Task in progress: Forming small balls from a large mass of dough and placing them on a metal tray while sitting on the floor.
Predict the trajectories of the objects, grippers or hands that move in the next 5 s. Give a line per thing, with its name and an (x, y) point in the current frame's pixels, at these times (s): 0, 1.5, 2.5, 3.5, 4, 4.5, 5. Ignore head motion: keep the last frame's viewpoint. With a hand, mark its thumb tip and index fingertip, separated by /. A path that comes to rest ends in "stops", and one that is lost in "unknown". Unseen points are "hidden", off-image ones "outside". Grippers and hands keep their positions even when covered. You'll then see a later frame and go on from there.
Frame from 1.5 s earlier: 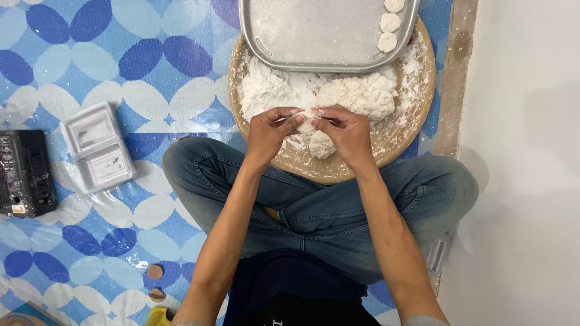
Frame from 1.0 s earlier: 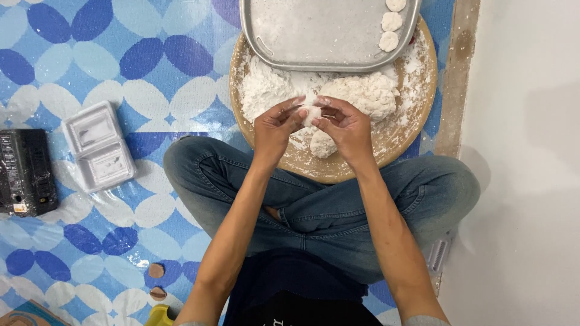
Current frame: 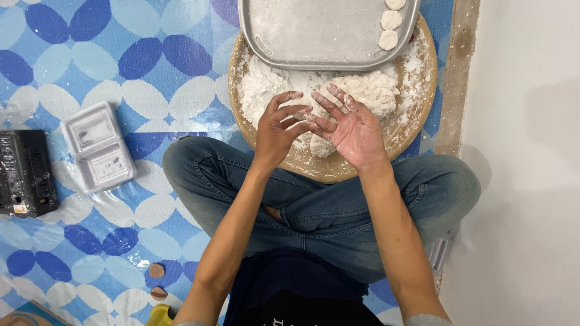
small round dough patty: (300, 112) (295, 111) (281, 112) (284, 114) stops
left hand: (317, 125)/(310, 106) (290, 107)/(290, 107) (274, 106)/(273, 102) (277, 109)/(276, 104) stops
right hand: (353, 98)/(335, 89) (314, 115)/(315, 101) (305, 117)/(308, 108) (304, 125)/(309, 109) (302, 122)/(303, 113) (305, 121)/(309, 113) (306, 118)/(308, 115)

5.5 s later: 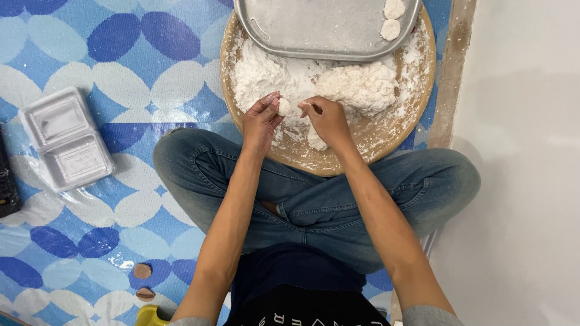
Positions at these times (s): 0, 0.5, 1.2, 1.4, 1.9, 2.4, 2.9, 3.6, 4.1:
small round dough patty: (284, 107) (282, 108) (282, 107) (282, 104) (288, 109) (302, 107) (300, 105) (291, 113) (305, 117)
left hand: (276, 102)/(274, 95) (275, 102)/(274, 95) (275, 103)/(273, 97) (274, 98)/(269, 88) (290, 107)/(278, 90) (295, 107)/(290, 94) (299, 114)/(292, 99) (289, 108)/(286, 103) (304, 123)/(300, 105)
right hand: (305, 106)/(300, 107) (302, 113)/(306, 111) (309, 107)/(304, 105) (314, 108)/(303, 103) (305, 106)/(301, 91) (306, 110)/(310, 98) (308, 103)/(310, 92) (302, 117)/(313, 84) (310, 106)/(319, 92)

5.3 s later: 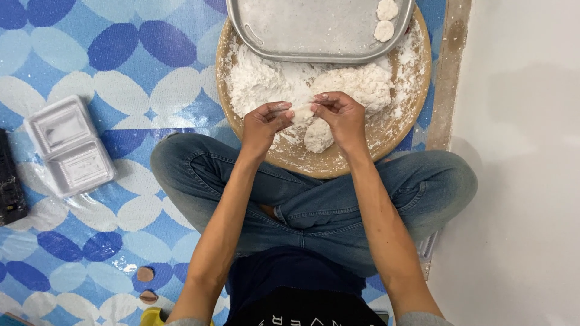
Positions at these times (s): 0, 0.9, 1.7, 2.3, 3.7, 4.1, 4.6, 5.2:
small round dough patty: (303, 115) (299, 110) (302, 108) (310, 99) (331, 49) outside outside outside
left hand: (291, 112)/(288, 107) (290, 109)/(286, 102) (303, 117)/(295, 100) (303, 100)/(298, 93) (325, 49)/(317, 45) outside outside (314, 21)/outside
right hand: (310, 107)/(318, 96) (309, 104)/(310, 96) (308, 107)/(313, 92) (318, 99)/(322, 90) (329, 59)/(344, 37) outside outside outside

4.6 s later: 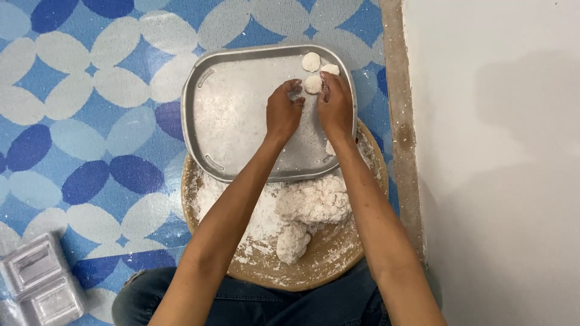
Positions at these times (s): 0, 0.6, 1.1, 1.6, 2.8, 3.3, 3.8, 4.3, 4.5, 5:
small round dough patty: (313, 84) (289, 77) stops
fist-sized dough lump: (293, 243) (293, 243) (293, 243) (275, 237) (276, 246) (277, 247) (278, 247) (279, 254) (280, 251) (270, 262)
small dough piece: hidden hidden hidden hidden hidden hidden hidden (291, 233) (300, 220) (259, 225)
left hand: (301, 101)/(298, 82) (270, 142)/(260, 126) (256, 211)/(257, 206) (261, 235)/(259, 228) (281, 247)/(278, 230) (281, 253)/(279, 221) (289, 252)/(277, 216) (287, 240)/(286, 231) (287, 244)/(283, 230) (242, 214)/(266, 211)
right hand: (322, 92)/(321, 73) (323, 90)/(319, 81) (294, 239)/(286, 225) (298, 222)/(278, 213) (291, 237)/(289, 222) (298, 247)/(278, 223) (289, 243)/(280, 223) (290, 243)/(289, 230) (297, 229)/(296, 215) (271, 256)/(266, 215)

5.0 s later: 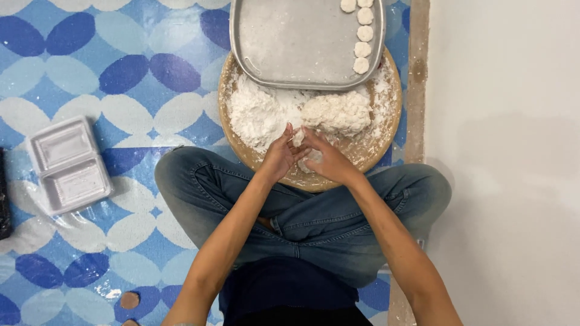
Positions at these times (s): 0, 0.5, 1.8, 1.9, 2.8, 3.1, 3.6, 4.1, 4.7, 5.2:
fist-sized dough lump: (310, 162) (310, 162) (310, 162) (310, 162) (310, 162) (330, 155) (326, 159) stops
left hand: (289, 122)/(303, 129) (291, 129)/(295, 130) (316, 152)/(312, 119) (310, 146)/(310, 120) (289, 128)/(283, 115) (274, 131)/(282, 115) (272, 121)/(268, 117) (271, 122)/(267, 115) (274, 123)/(272, 117) (270, 120)/(268, 113)
right hand: (305, 164)/(304, 131) (313, 152)/(294, 135) (300, 139)/(321, 123) (299, 136)/(320, 118) (312, 152)/(310, 144) (296, 158)/(295, 142) (286, 151)/(289, 129) (290, 152)/(295, 118) (278, 143)/(287, 118) (287, 156)/(291, 130)

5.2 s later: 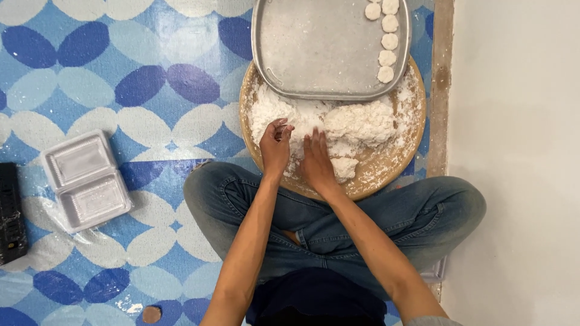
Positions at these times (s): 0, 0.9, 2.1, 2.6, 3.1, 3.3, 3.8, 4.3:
fist-sized dough lump: (343, 168) (343, 168) (343, 168) (343, 168) (328, 168) (331, 168) (339, 165) (339, 166)
left hand: (289, 127)/(287, 119) (294, 132)/(293, 124) (301, 138)/(297, 131) (305, 138)/(304, 131) (296, 134)/(303, 130) (305, 143)/(304, 127) (339, 178)/(339, 154) (339, 172)/(335, 158)
right hand: (304, 162)/(308, 136) (312, 164)/(317, 152) (310, 152)/(309, 140) (307, 156)/(318, 120) (339, 178)/(330, 158) (342, 179)/(340, 154) (343, 167)/(345, 158) (366, 164)/(374, 156)

